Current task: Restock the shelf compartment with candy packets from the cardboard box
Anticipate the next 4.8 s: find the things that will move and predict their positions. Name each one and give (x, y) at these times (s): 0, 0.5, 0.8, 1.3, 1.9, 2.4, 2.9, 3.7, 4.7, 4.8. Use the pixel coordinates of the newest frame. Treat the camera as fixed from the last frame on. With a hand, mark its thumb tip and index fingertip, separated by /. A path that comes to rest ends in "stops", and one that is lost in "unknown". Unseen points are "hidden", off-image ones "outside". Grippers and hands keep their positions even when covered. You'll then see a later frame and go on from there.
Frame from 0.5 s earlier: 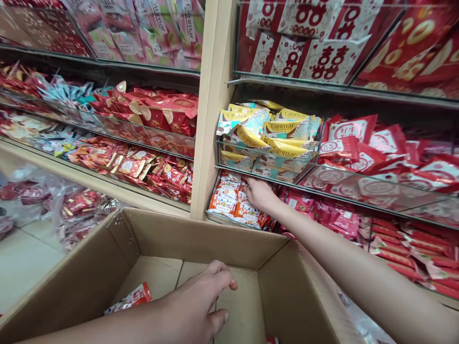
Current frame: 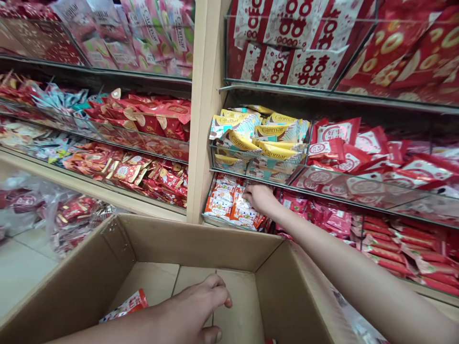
left hand: (213, 336)/(233, 312) (210, 337)/(232, 315) (209, 337)/(231, 319) (225, 282)/(242, 287) (250, 223)/(244, 203) (250, 222)/(242, 203) (248, 222)/(242, 204) (245, 212)/(250, 205) (248, 218)/(249, 205) (245, 209)/(245, 198)
right hand: (244, 194)/(245, 198) (244, 198)/(248, 198) (243, 204)/(247, 205) (240, 216)/(245, 212) (248, 197)/(249, 202) (255, 194)/(251, 194) (255, 193)/(252, 189) (256, 195)/(252, 196) (257, 203)/(256, 206) (255, 202)/(254, 203)

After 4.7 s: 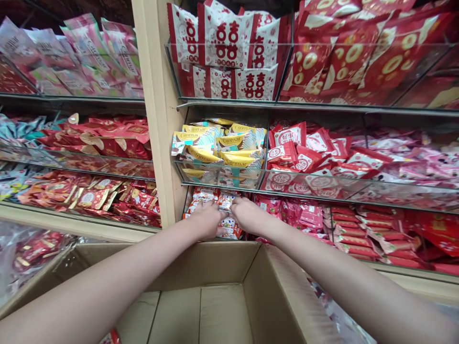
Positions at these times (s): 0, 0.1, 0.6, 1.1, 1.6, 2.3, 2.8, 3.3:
left hand: (226, 231)/(228, 217) (222, 222)/(223, 210) (213, 209)/(213, 203) (179, 240)/(188, 241) (178, 257)/(195, 245) (201, 224)/(200, 218) (204, 224)/(204, 218) (201, 233)/(206, 225)
right hand: (233, 213)/(234, 216) (232, 212)/(233, 214) (232, 214)/(234, 217) (212, 206)/(213, 208) (206, 211)/(207, 204) (208, 209)/(209, 201) (209, 208)/(210, 205) (210, 211)/(210, 207)

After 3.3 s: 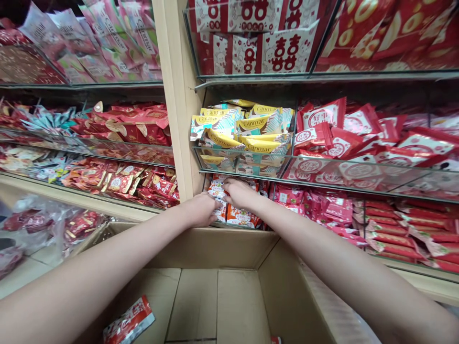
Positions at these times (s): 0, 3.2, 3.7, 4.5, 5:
orange and white candy packet: (129, 321) (154, 336) (224, 246) (216, 266) (222, 263)
left hand: (218, 218)/(222, 211) (168, 329)/(165, 323) (224, 243)/(224, 238) (227, 268)/(224, 247) (219, 252)/(217, 246)
right hand: (226, 197)/(226, 194) (252, 211)/(247, 210) (222, 240)/(221, 229) (230, 263)/(224, 241) (235, 256)/(231, 248)

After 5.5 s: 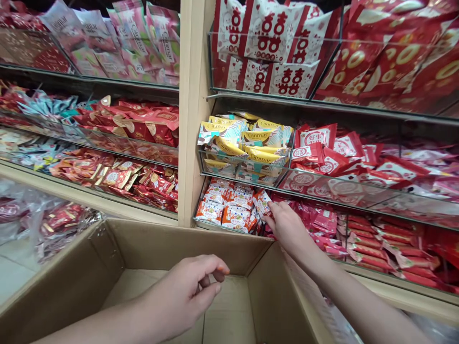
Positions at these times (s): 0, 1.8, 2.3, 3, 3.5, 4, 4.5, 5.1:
orange and white candy packet: (263, 204) (257, 212) hidden hidden hidden hidden hidden hidden
orange and white candy packet: hidden hidden hidden (217, 274) (219, 274) (272, 219) (263, 205) (260, 201)
right hand: (266, 215)/(265, 209) (254, 219)/(254, 218) (236, 275)/(238, 282) (232, 254)/(227, 251) (233, 262)/(236, 266) (283, 222)/(276, 218) (268, 202)/(267, 205) (265, 205)/(264, 200)

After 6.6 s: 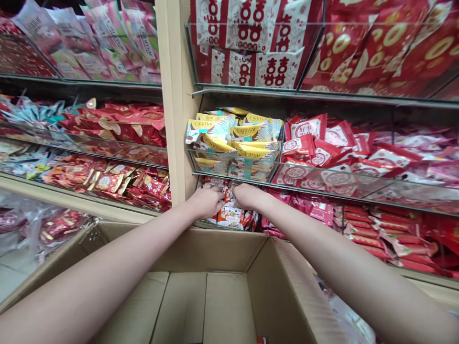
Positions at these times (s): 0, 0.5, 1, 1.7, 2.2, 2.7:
left hand: (224, 204)/(225, 197) (221, 202)/(224, 191) (219, 195)/(220, 189) stops
right hand: (236, 204)/(236, 200) (236, 194)/(233, 189) (237, 188)/(233, 188) (240, 197)/(239, 200) (242, 208)/(241, 208) (234, 198)/(231, 199)

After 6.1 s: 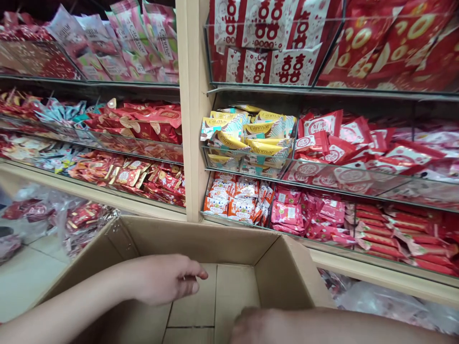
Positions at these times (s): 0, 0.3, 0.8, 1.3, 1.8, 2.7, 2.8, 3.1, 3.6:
orange and white candy packet: hidden (207, 274) (216, 246) (216, 245) (220, 249) (239, 188) (240, 185) (241, 185) hidden
left hand: (201, 286)/(207, 277) (221, 257)/(219, 257) (218, 241)/(220, 236) (215, 224)/(220, 219) (226, 254)/(226, 246) (235, 188)/(235, 185) (240, 183)/(238, 179) (242, 184)/(241, 180) (235, 186)/(236, 180)
right hand: outside/(212, 334) (225, 274)/(212, 273) (227, 250)/(230, 247) (237, 256)/(223, 250) (230, 255)/(228, 235) (251, 190)/(245, 188) (252, 189)/(250, 191) (250, 189)/(249, 192) (248, 183)/(243, 184)

